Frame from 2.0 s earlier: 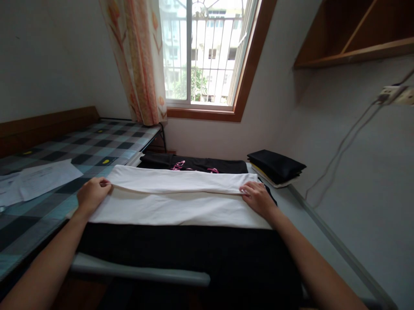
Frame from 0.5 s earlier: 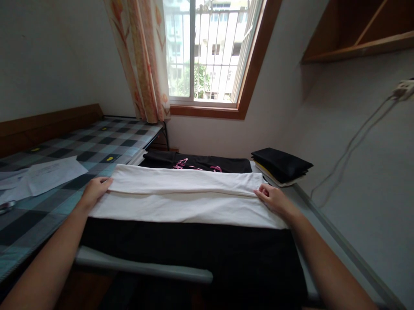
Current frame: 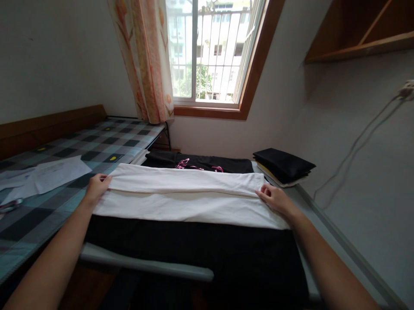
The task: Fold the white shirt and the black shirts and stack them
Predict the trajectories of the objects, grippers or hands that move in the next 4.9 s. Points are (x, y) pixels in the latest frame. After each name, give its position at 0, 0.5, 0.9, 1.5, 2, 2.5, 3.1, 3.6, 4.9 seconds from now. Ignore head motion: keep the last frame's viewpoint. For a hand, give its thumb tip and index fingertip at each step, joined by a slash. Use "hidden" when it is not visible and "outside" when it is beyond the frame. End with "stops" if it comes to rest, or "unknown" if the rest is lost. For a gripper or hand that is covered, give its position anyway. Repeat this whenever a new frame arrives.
left hand: (112, 177)/(109, 178) (158, 178)/(163, 177) (199, 186)/(203, 174) (180, 180)/(181, 170) (173, 172)/(174, 167) (187, 183)/(189, 176) (182, 179)/(181, 170) (157, 170)/(150, 164) (189, 186)/(191, 178)
right hand: (256, 192)/(262, 196) (239, 181)/(238, 183) (209, 176)/(211, 169) (239, 181)/(240, 174) (245, 175)/(246, 170) (223, 186)/(225, 176) (234, 181)/(238, 175) (242, 180)/(247, 175) (224, 185)/(227, 177)

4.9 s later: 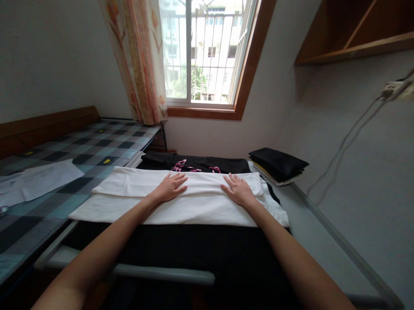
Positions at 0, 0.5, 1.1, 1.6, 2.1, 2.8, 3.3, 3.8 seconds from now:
right hand: (222, 186)/(224, 177) (191, 179)/(195, 169) (190, 185)/(194, 174) (198, 184)/(202, 174) (214, 182)/(216, 173) (232, 179)/(234, 174) (241, 178)/(244, 174) (231, 180)/(235, 174)

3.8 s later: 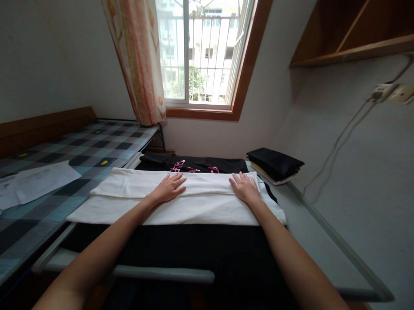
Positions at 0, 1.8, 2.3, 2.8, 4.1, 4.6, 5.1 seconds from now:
white shirt: (181, 199) (184, 197) (184, 197) (190, 196) (202, 197) stops
left hand: (185, 188)/(187, 179) (118, 191)/(110, 187) unknown

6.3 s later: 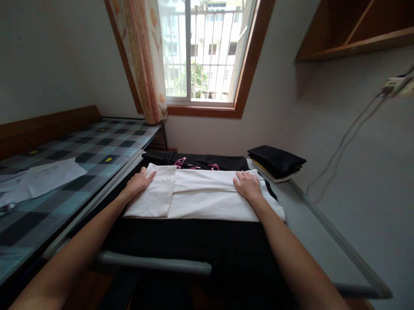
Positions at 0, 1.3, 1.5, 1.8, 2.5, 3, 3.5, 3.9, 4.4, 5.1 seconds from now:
white shirt: (202, 194) (201, 193) (201, 190) (191, 178) stops
left hand: (155, 173)/(146, 174) (156, 175)/(148, 170) (155, 169)/(147, 165) (150, 161)/(140, 155) (167, 173)/(166, 164) (167, 177)/(170, 169) (165, 174)/(163, 172) (164, 172)/(162, 174) (163, 171)/(162, 173) (171, 171)/(169, 175)
right hand: (235, 179)/(236, 174) (225, 170)/(225, 170) (224, 163)/(225, 164) (213, 157)/(214, 154) (228, 175)/(231, 169) stops

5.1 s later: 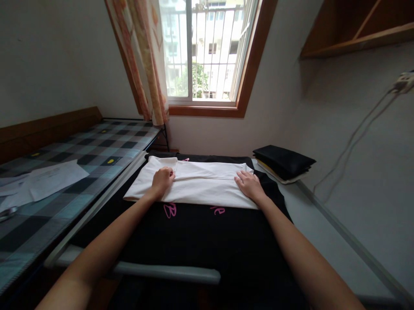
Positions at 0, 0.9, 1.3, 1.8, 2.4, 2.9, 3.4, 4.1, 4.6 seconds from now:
white shirt: (197, 182) (197, 181) (197, 181) (197, 182) (197, 182) (198, 182) (198, 182) (196, 182) (179, 182)
left hand: (174, 173)/(173, 177) (172, 176)/(169, 167) (172, 177)/(168, 174) (173, 176)/(172, 178) (181, 180)/(178, 170) stops
right hand: (236, 178)/(236, 173) (236, 178)/(236, 173) (236, 178)/(236, 174) (236, 178)/(236, 174) (246, 174)/(250, 179) (250, 178)/(254, 182) (250, 176)/(249, 180) (241, 174)/(237, 171) (184, 175)/(188, 172)

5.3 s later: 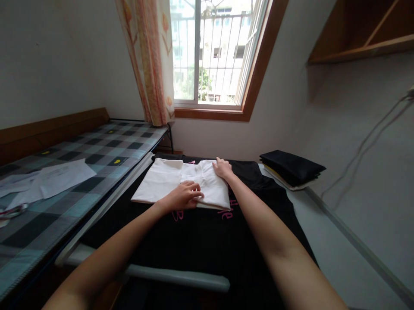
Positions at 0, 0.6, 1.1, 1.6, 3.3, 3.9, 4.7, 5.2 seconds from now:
left hand: (195, 200)/(203, 199) (193, 202)/(195, 202) (198, 200)/(195, 197) (180, 183)/(177, 179) (195, 182)/(192, 189) (192, 187)/(194, 181) (198, 203)/(197, 195) (189, 204)/(197, 202)
right hand: (213, 163)/(215, 160) (208, 161)/(208, 161) (207, 162)/(208, 160) (209, 172)/(209, 173) unknown

